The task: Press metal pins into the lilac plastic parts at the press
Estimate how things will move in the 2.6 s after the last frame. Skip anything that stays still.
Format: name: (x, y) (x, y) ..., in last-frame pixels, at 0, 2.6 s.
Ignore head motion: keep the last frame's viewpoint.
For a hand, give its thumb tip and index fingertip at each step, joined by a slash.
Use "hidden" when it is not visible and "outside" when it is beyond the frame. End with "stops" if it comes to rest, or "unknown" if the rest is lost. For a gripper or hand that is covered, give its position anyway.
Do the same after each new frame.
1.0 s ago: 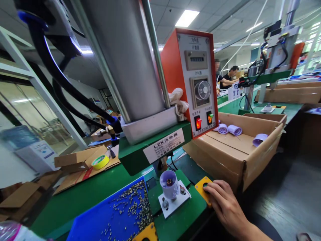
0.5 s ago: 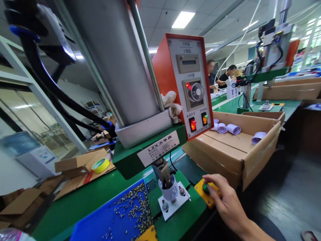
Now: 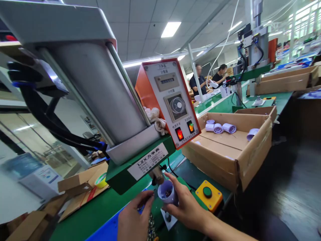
left hand: (154, 196)/(155, 195) (149, 235)/(155, 233)
right hand: (169, 209)/(165, 176) (213, 200)/(207, 191)

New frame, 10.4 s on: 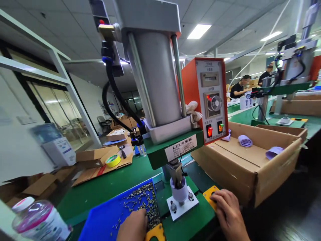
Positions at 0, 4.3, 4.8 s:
lilac plastic cylindrical part: (245, 141) (177, 185) (177, 185)
right hand: (217, 204)/(211, 200) (183, 202)/(178, 172) (218, 200)/(212, 195)

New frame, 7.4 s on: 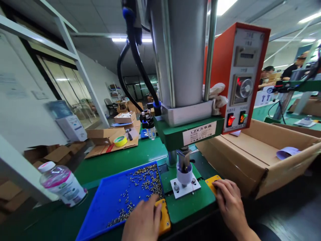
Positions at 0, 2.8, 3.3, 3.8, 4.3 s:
lilac plastic cylindrical part: (287, 153) (287, 153) (287, 153) (259, 126) (188, 161)

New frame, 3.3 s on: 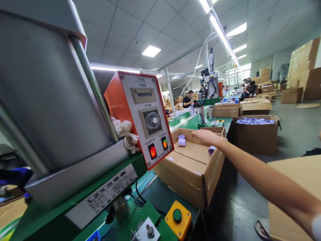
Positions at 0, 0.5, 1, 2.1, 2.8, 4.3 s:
lilac plastic cylindrical part: (212, 150) (193, 142) (137, 224) outside outside outside
right hand: (192, 135)/(193, 133) (188, 144)/(188, 140) (127, 239)/(131, 209) outside/(136, 224) (184, 237)/(181, 227) (179, 226)/(171, 225)

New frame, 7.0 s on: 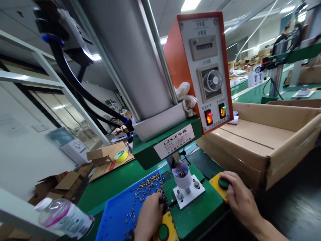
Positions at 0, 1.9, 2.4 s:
right hand: (228, 185)/(219, 176) (214, 167)/(215, 166) unknown

